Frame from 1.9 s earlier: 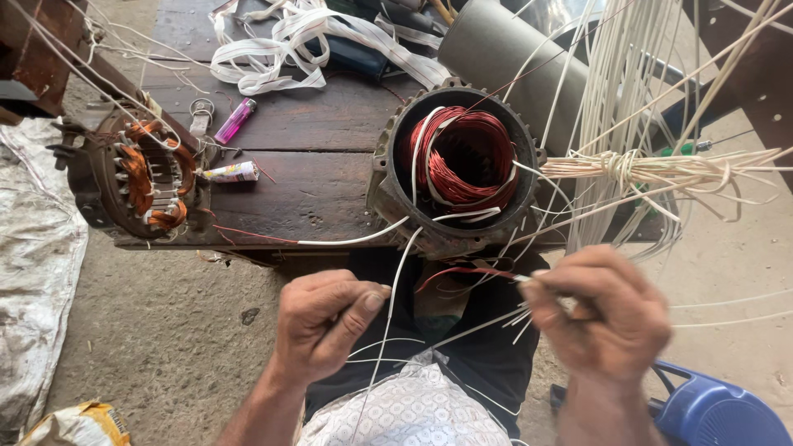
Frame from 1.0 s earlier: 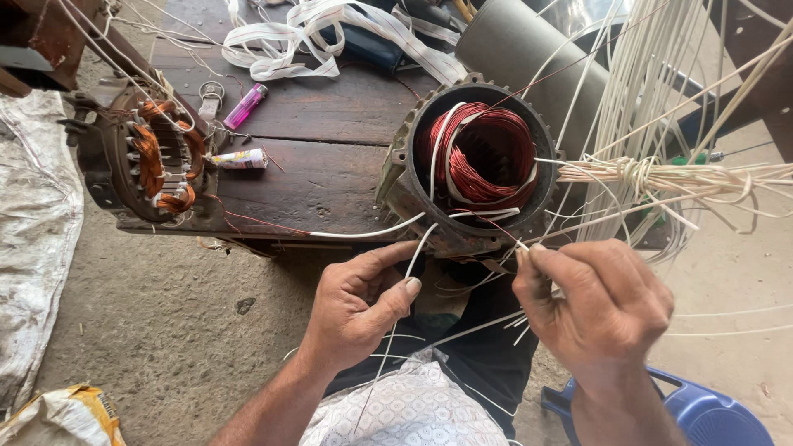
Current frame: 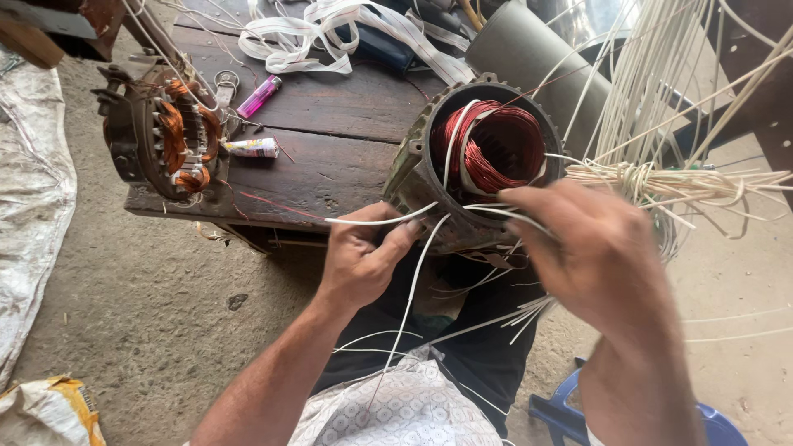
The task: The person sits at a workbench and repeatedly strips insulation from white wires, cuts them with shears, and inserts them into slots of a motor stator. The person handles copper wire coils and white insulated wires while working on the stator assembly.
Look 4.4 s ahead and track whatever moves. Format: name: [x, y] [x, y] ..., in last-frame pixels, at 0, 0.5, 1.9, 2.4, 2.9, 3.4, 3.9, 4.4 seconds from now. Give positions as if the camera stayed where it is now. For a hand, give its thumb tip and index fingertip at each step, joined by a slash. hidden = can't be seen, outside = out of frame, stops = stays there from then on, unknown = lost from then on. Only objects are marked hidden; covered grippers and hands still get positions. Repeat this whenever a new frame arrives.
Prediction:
metal shears: hidden hidden hidden outside outside outside outside [541, 440]
white-sleeved copper lead wire: [486, 209] [417, 236] [378, 254] stops
white insulation sleeve piece: hidden hidden hidden hidden hidden hidden [490, 285] [508, 358]
left hand: [413, 227]/[414, 243] [338, 290]/[334, 305] [307, 324]/[315, 294] [352, 336]/[350, 330] [452, 383]/[451, 372] [513, 316]/[503, 292] [492, 307]/[489, 297] [525, 354]/[533, 349]
right hand: [507, 220]/[511, 205] [539, 247]/[543, 228] [552, 195]/[558, 179] [546, 346]/[550, 344] outside outside outside outside

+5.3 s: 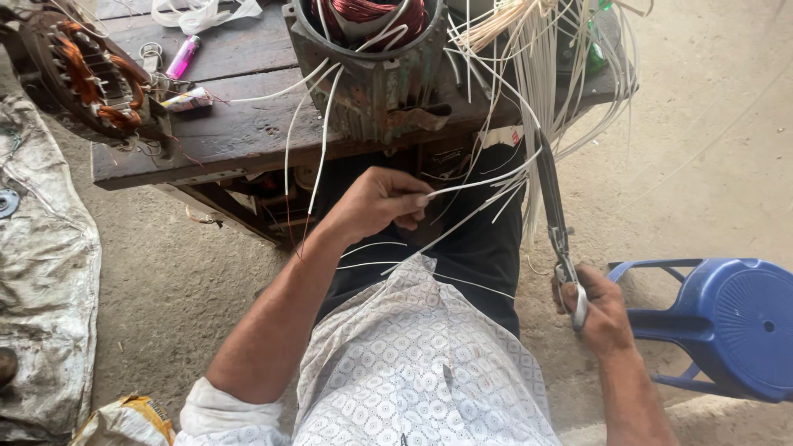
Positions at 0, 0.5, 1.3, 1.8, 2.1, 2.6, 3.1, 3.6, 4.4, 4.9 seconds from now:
metal shears: [558, 235] [506, 260] [493, 260] [482, 277] [481, 306] [470, 315] stops
white-sleeved copper lead wire: [291, 128] [291, 128] [291, 128] [291, 128] [291, 128] [291, 128] [321, 84] [336, 90] [292, 212] [280, 207]
white insulation sleeve piece: [452, 188] [426, 227] [381, 243] [395, 220] [323, 195] [273, 236] [259, 243] [280, 258] [228, 294] [199, 311]
left hand: [429, 199]/[433, 193] [454, 214]/[465, 209] [432, 232]/[435, 219] [395, 226]/[397, 218] [326, 208]/[323, 200] [251, 197]/[267, 192] [261, 239]/[275, 232] [283, 214]/[301, 231] [247, 285]/[247, 265] [221, 273]/[227, 267]
right hand: [564, 283]/[551, 282] [522, 311]/[510, 307] [505, 310]/[504, 308] [492, 324]/[503, 324] [508, 353]/[503, 326] [411, 226]/[408, 215] [291, 186]/[259, 193] [293, 194]/[279, 202] [279, 202]/[273, 196] [281, 197]/[274, 190]

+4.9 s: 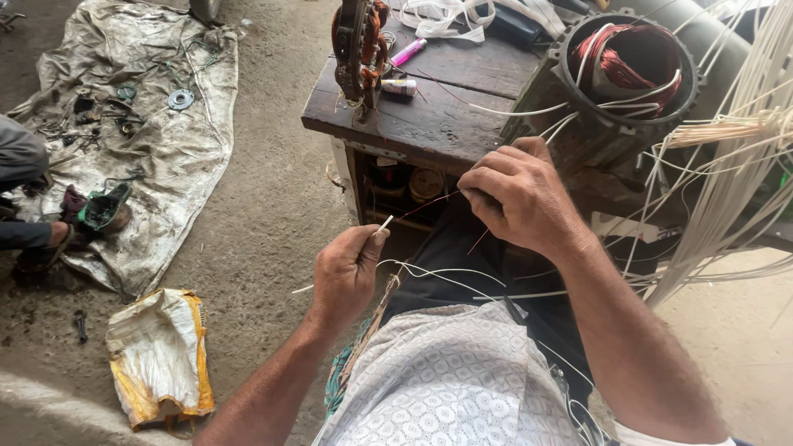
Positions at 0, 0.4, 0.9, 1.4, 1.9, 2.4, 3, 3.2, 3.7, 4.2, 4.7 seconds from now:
white-sleeved copper lead wire: [431, 202] [430, 201] [432, 205] [431, 204] [429, 207] [431, 207] [552, 126] [561, 125] [558, 129] [559, 128] [567, 129]
white insulation sleeve piece: [352, 256] [352, 258] [354, 259] [352, 260] [351, 261] [354, 260] [435, 208] [442, 207] [434, 221] [444, 212] [445, 189]
left hand: [386, 234]/[386, 231] [388, 238]/[390, 238] [392, 239]/[393, 240] [390, 240]/[390, 239] [389, 242]/[390, 240] [396, 238]/[394, 239] [445, 210]/[446, 212] [451, 212]/[452, 217] [464, 222]/[457, 214] [495, 186]/[485, 194] [533, 152]/[517, 157]
right hand: [465, 196]/[464, 188] [466, 194]/[464, 188] [464, 197]/[464, 193] [466, 197]/[464, 192] [465, 197]/[463, 193] [465, 197]/[464, 195] [492, 179]/[483, 169] [503, 174]/[498, 166] [514, 174]/[504, 176] [525, 189]/[532, 184] [478, 251]/[481, 248]

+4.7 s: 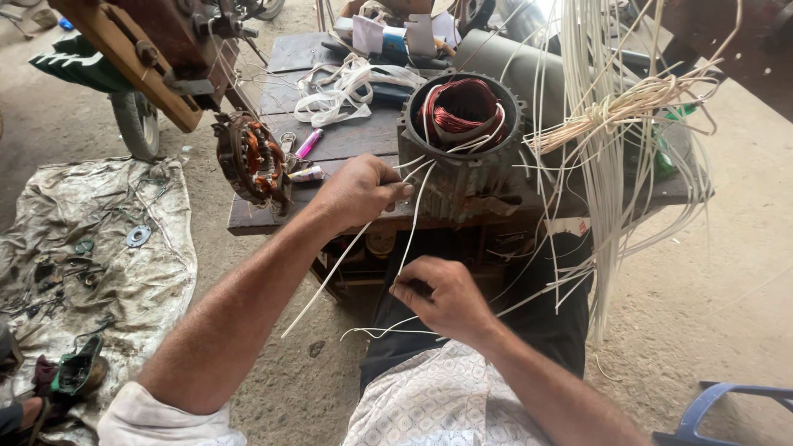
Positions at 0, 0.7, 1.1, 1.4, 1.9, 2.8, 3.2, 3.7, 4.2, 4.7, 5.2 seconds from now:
white-sleeved copper lead wire: [419, 170] [470, 136] [474, 142] [473, 142] [476, 137] [470, 138] [475, 134] [487, 134] [479, 137] stops
white insulation sleeve piece: [351, 245] [356, 232] [391, 189] [402, 187] [413, 171] [420, 165] [408, 174] [420, 168] [419, 167] [399, 189] [396, 188]
left hand: [412, 191]/[404, 198] [380, 212]/[380, 199] [397, 193]/[402, 187] [412, 188]/[413, 186] [429, 168]/[431, 167] [440, 160]/[429, 161] [410, 180]/[408, 183] [433, 166]/[435, 159] [435, 166]/[437, 163] [418, 184]/[421, 174] [415, 183]/[420, 176]
right hand: [394, 291]/[398, 286] [490, 179]/[489, 174] [502, 138]/[498, 127] [495, 148]/[493, 135] [507, 123]/[511, 116] [490, 138]/[490, 130] [499, 131]/[499, 124] [528, 125]/[530, 117] [508, 141]/[505, 131] [510, 133]/[507, 125] [514, 121]/[510, 116]

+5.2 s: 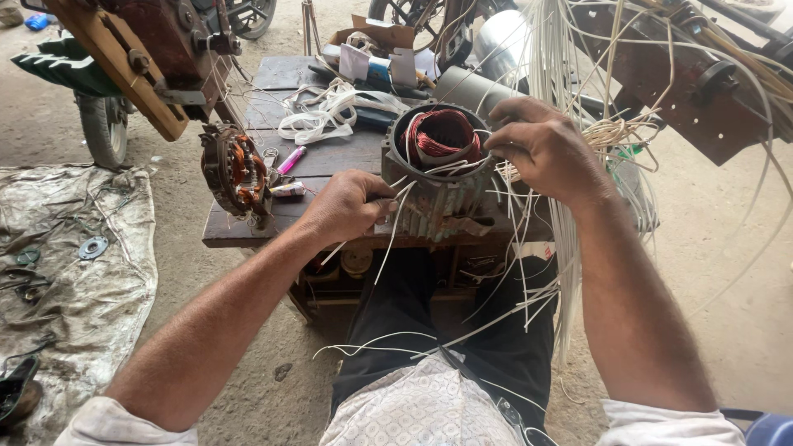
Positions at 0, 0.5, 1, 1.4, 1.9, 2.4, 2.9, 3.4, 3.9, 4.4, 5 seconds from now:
white-sleeved copper lead wire: [451, 166] [449, 166] [449, 167] [449, 163] [402, 189] [397, 194] [343, 292] [345, 268] [347, 275] [358, 267] [360, 265]
white insulation sleeve piece: [378, 211] [377, 210] [377, 210] [376, 218] [374, 225] [372, 229] [372, 231] [380, 211] [388, 212] [389, 207] [393, 204]
left hand: [396, 206]/[401, 200] [394, 208]/[399, 200] [394, 205]/[397, 202] [391, 214]/[394, 213] [383, 224]/[385, 227] [380, 226]/[385, 227] [377, 240]/[380, 238] [391, 212]/[393, 209] [402, 206]/[403, 206] [399, 204]/[402, 219] [411, 191]/[417, 206]
right hand: [487, 153]/[484, 149] [490, 164]/[483, 154] [475, 164]/[474, 156] [474, 155]/[478, 146] [423, 275]/[430, 274] [409, 293]/[406, 289] [338, 298]/[339, 319] [337, 275]/[339, 297] [333, 295]/[339, 320] [347, 281]/[349, 302] [344, 286]/[351, 310]

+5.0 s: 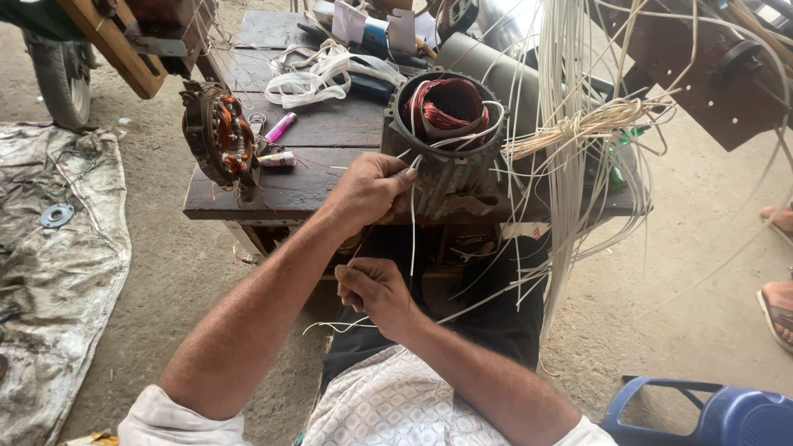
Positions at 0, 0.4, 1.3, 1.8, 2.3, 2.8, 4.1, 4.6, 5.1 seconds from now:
white-sleeved copper lead wire: [359, 248] [399, 184] [403, 173] [447, 129] [448, 112] [451, 113] [447, 155] hidden hidden
white insulation sleeve piece: [396, 186] [391, 212] [385, 202] [389, 187] [395, 184] [387, 194] [381, 235] hidden hidden
left hand: [416, 172]/[421, 188] [373, 190]/[395, 216] [360, 191]/[390, 207] [377, 201]/[392, 211] [382, 198]/[396, 208] [372, 198]/[385, 216] [375, 261]/[381, 266] unknown
right hand: [342, 269]/[348, 294] [389, 287]/[386, 302] [522, 140]/[525, 137] [482, 94]/[479, 92] [479, 75]/[473, 75] [478, 92]/[474, 79] [472, 129]/[450, 124] unknown

